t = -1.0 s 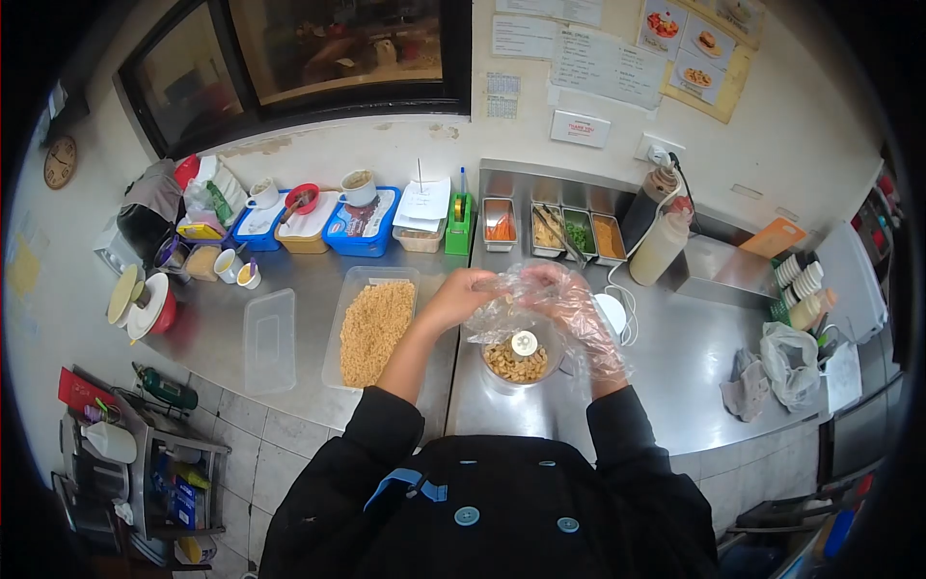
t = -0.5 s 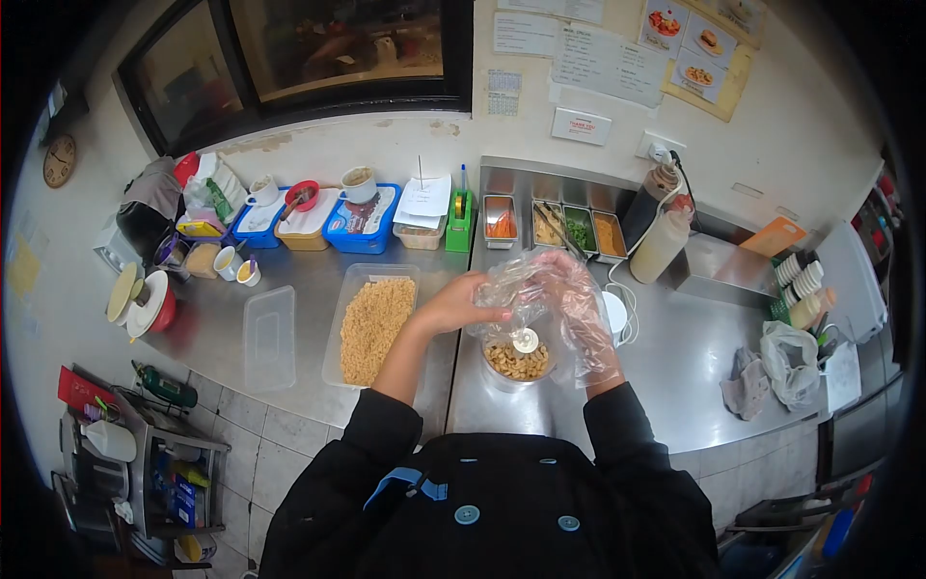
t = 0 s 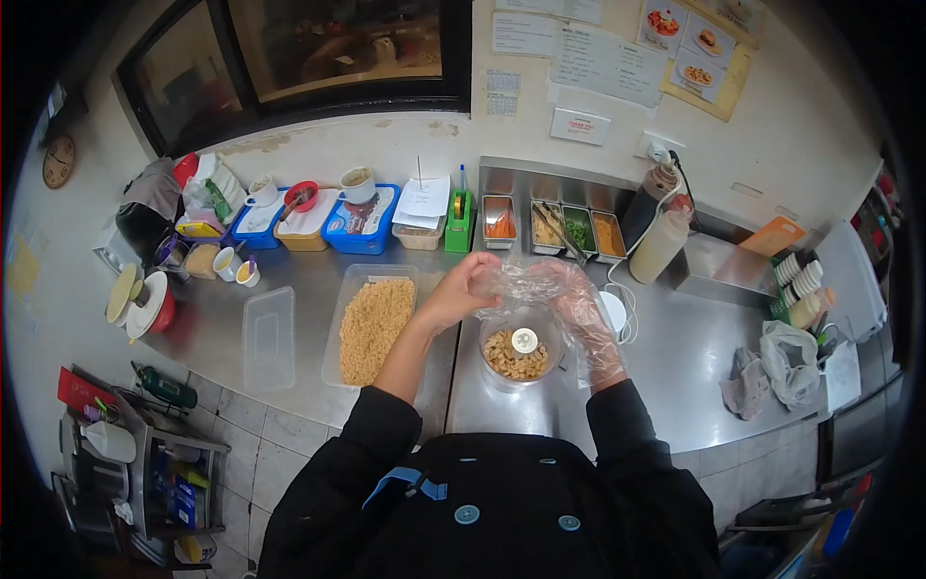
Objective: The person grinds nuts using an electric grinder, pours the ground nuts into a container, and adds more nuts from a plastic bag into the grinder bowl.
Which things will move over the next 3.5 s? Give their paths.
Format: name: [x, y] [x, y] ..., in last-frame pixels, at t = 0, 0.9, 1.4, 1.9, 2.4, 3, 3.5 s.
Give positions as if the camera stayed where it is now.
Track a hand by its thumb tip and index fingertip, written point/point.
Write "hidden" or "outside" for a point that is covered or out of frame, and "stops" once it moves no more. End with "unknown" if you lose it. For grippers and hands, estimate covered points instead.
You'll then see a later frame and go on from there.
left hand: [502, 296]/[499, 260] [505, 304]/[507, 271] [492, 303]/[511, 274] [494, 306]/[514, 276] [501, 303]/[517, 273] [519, 298]/[509, 257] [520, 309]/[508, 266]
right hand: [533, 291]/[531, 270] [553, 291]/[542, 263] [538, 287]/[533, 277] [541, 294]/[538, 279] [553, 293]/[548, 277] [544, 287]/[538, 273] [539, 278]/[534, 275]

